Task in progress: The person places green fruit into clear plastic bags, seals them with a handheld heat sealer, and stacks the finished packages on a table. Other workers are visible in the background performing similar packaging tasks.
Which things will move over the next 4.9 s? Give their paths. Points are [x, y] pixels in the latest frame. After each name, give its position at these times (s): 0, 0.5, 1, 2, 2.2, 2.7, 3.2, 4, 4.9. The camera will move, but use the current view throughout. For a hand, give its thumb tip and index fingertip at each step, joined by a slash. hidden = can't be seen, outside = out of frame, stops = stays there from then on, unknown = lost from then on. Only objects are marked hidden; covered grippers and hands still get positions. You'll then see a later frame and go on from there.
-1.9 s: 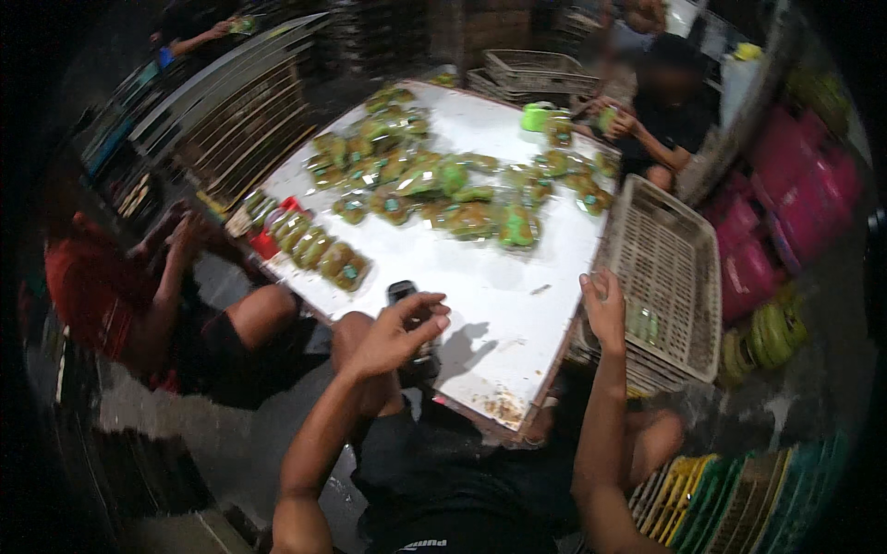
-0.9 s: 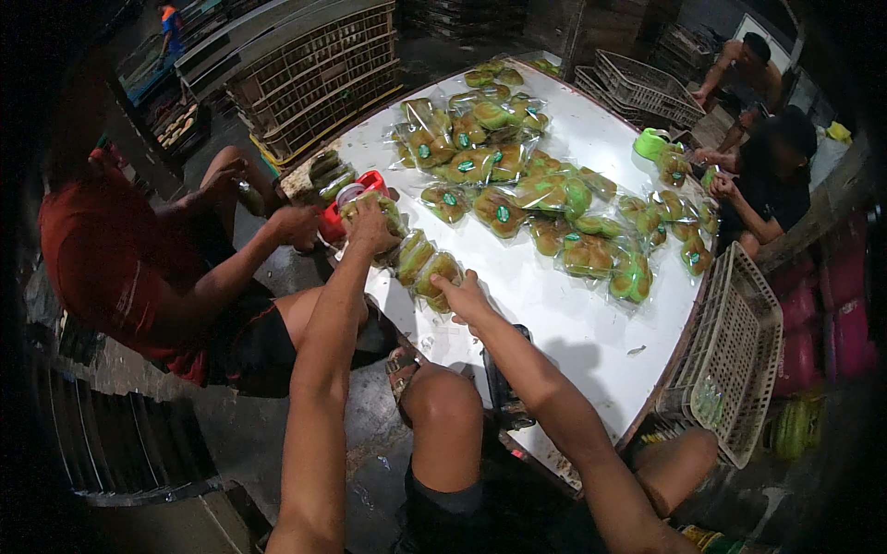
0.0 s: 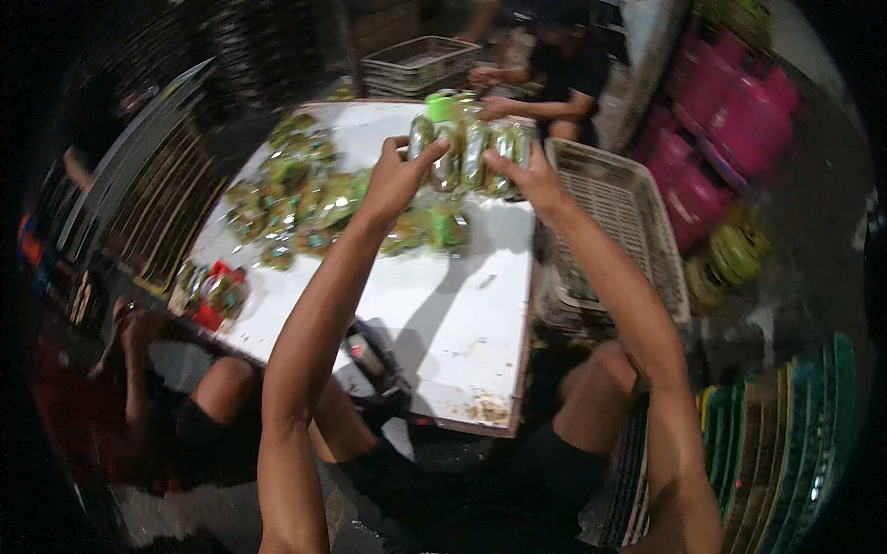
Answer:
bunch of bagged green buns: [468, 155] [637, 279] [634, 300] stops
left hand: [445, 143]/[409, 144] [629, 281]/[610, 267] [476, 329]/[463, 304] [270, 386]/[295, 374] [266, 384]/[295, 377] [290, 411]/[301, 398] [317, 428]/[313, 419] [332, 429]/[306, 410] [322, 416]/[299, 397]
right hand: [489, 157]/[504, 135] [645, 270]/[660, 266] [597, 258]/[612, 242] [591, 311]/[566, 308] [594, 316]/[568, 311] [571, 344]/[567, 332] [563, 357]/[568, 342] [558, 359]/[567, 340] [556, 361]/[568, 336]

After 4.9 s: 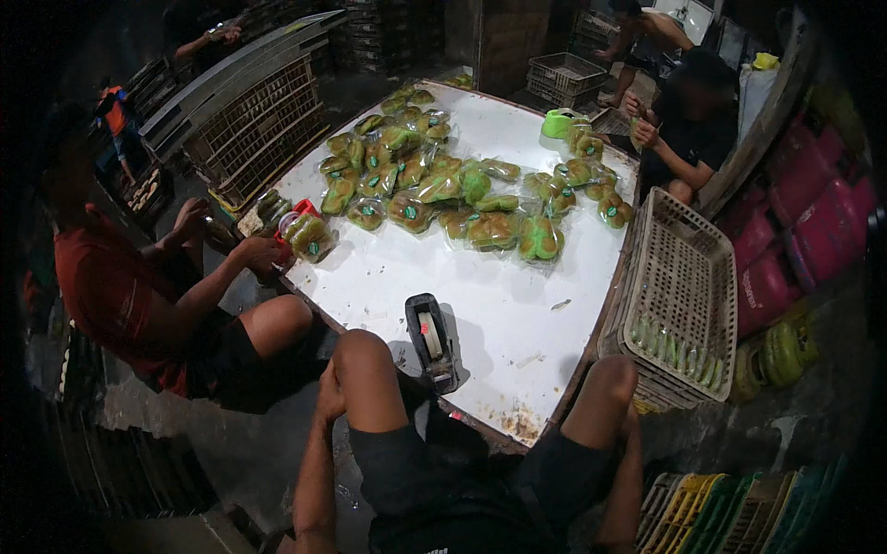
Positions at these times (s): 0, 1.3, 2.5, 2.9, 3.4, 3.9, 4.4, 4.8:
green bun in clear bag: [492, 231] [492, 231] [481, 325] [476, 330] [495, 381] [490, 413] [495, 367] [482, 376]
left hand: [364, 375]/[347, 349] [331, 332]/[323, 294] [465, 302]/[458, 292] [474, 308]/[485, 304] [504, 387]/[511, 364] [463, 330]/[488, 342] [488, 339]/[504, 340] [478, 334]/[499, 338]
right hand: [602, 401]/[620, 381] [628, 392]/[632, 326] [508, 323]/[530, 276] [476, 377]/[513, 325] [508, 347]/[518, 340] [506, 347]/[515, 363] [531, 339]/[533, 340] [501, 350]/[521, 324]

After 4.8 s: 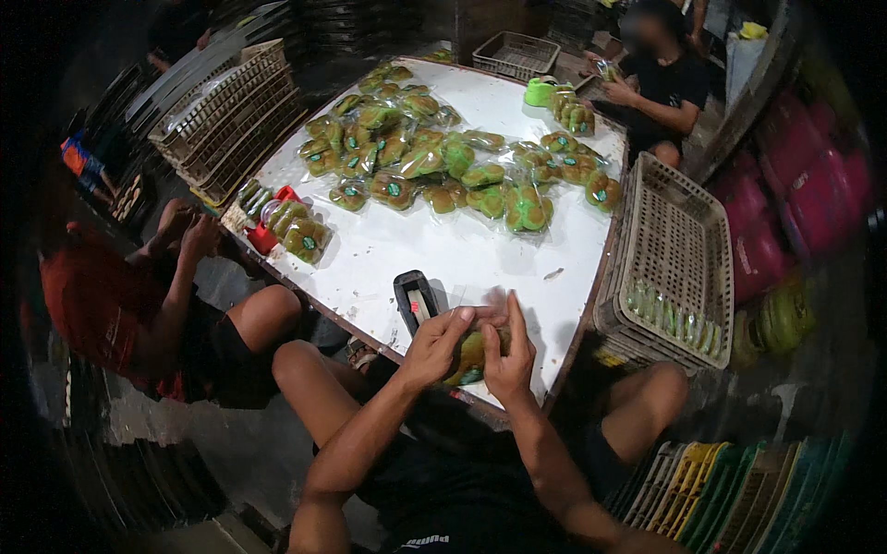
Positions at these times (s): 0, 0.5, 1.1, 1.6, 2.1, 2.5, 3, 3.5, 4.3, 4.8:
green bun in clear bag: [474, 353] [469, 368] [472, 372] [443, 314] [404, 299] [448, 321] [460, 326] [426, 299] [437, 296] [437, 296]
green bun in clear bag: [527, 209] [527, 209] [527, 209] [527, 209] [527, 209] [527, 209] [527, 209] [522, 205] [471, 341] [479, 352]
left hand: [466, 310]/[488, 312] [486, 341]/[480, 342] [477, 328]/[470, 334] [442, 302]/[442, 288] [400, 281]/[402, 273] [462, 334]/[457, 300] [431, 297]/[442, 295] [414, 284]/[426, 278] [488, 335]/[464, 314] [495, 343]/[484, 330]
right hand: [491, 325]/[509, 297] [517, 322]/[503, 305] [493, 328]/[497, 341] [457, 312]/[468, 299] [437, 359]/[451, 365] [473, 332]/[478, 339] [462, 323]/[475, 294] [485, 242]/[508, 210] [506, 316]/[504, 286] [502, 315]/[513, 318]

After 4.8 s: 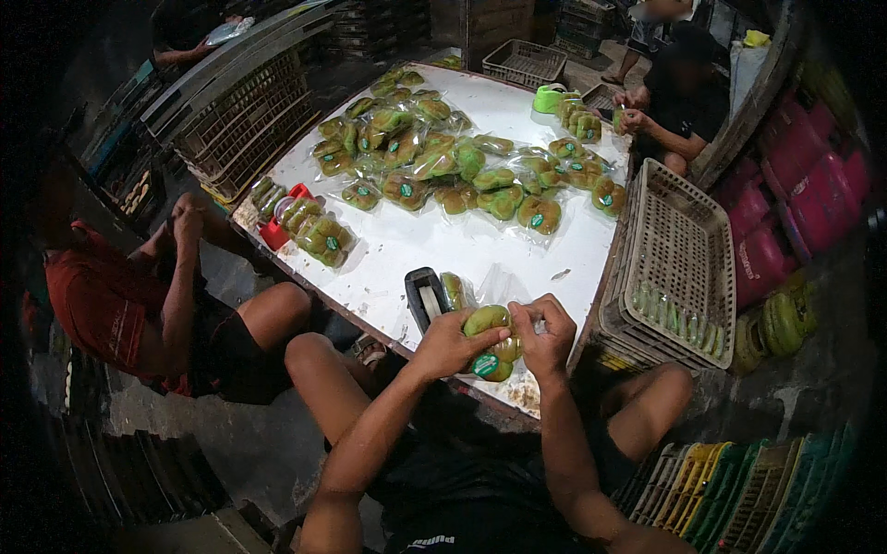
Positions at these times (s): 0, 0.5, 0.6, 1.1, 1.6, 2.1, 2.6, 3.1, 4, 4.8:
green bun in clear bag: [492, 342] [454, 301] [453, 295] [493, 351] [484, 345] [478, 338] [477, 350] [478, 365] [410, 292] [477, 339]
left hand: [507, 334]/[496, 323] [457, 285]/[457, 279] [461, 289]/[461, 282] [500, 345]/[498, 326] [487, 318]/[501, 319] [469, 305]/[484, 292] [490, 327]/[486, 327] [484, 323]/[481, 326] [396, 270]/[407, 266] [467, 305]/[478, 305]
right hand: [514, 308]/[524, 312] [473, 344]/[495, 298] [470, 340]/[496, 302] [503, 313]/[512, 303] [519, 300]/[512, 302] [492, 317]/[500, 290] [517, 311]/[512, 287] [500, 319]/[500, 323] [443, 350]/[454, 355] [480, 343]/[488, 305]

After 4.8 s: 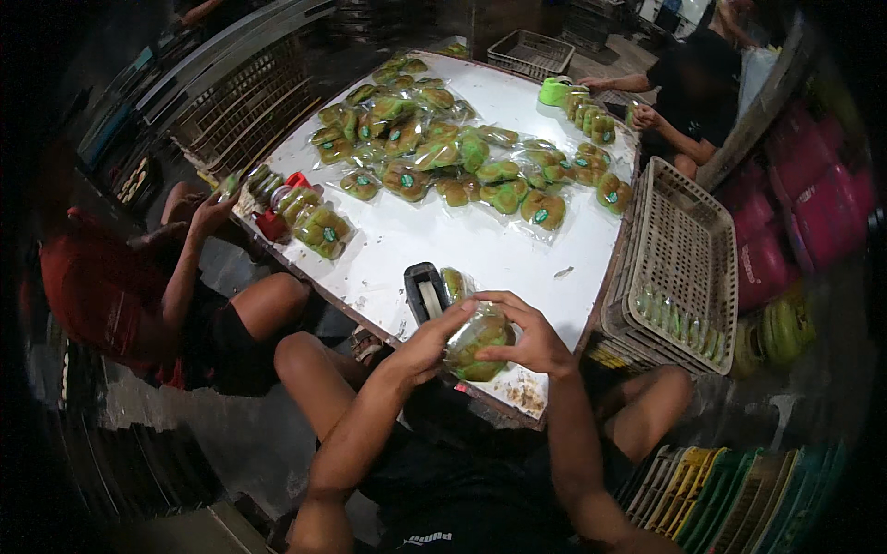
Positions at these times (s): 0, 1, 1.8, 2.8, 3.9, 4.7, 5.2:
green bun in clear bag: [478, 342] [444, 293] [454, 285] stops
green bun in clear bag: [542, 209] [513, 232] [499, 368] [474, 336] [483, 350] [442, 307] [436, 305]
left hand: [468, 305]/[479, 305] [442, 280]/[446, 279] [406, 265]/[452, 279] [453, 283]/[479, 288] [484, 318]/[478, 319] [443, 289]/[442, 275] [450, 306]/[448, 281]
right hand: [481, 345]/[490, 305] [522, 259]/[530, 247] [502, 330]/[511, 345] [512, 303]/[525, 290] [494, 322]/[498, 318] [466, 310]/[465, 310] [479, 343]/[489, 345]

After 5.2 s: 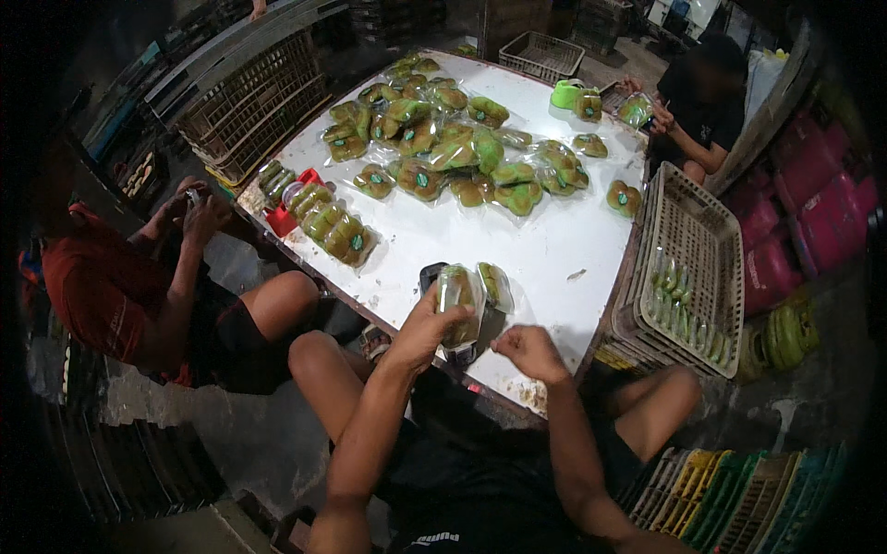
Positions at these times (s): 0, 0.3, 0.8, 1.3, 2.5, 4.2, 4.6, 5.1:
green bun in clear bag: [456, 305] [489, 324] [536, 264] [514, 284] stops
green bun in clear bag: [517, 197] [517, 197] [517, 197] [528, 198] [508, 360] [496, 355] [486, 343] [457, 301]
left hand: [470, 307]/[466, 281] [496, 346]/[499, 312] [442, 271]/[451, 268] [471, 276]/[481, 278] [451, 280]/[481, 291] [507, 323]/[499, 324] [490, 309]/[480, 313] [451, 284]/[455, 276]
right hand: [494, 343]/[504, 346] [492, 325]/[510, 328] [521, 286]/[538, 271] [518, 216]/[532, 198] [536, 328]/[542, 348] [515, 321]/[515, 320] [494, 330]/[495, 320] [473, 316]/[475, 317]

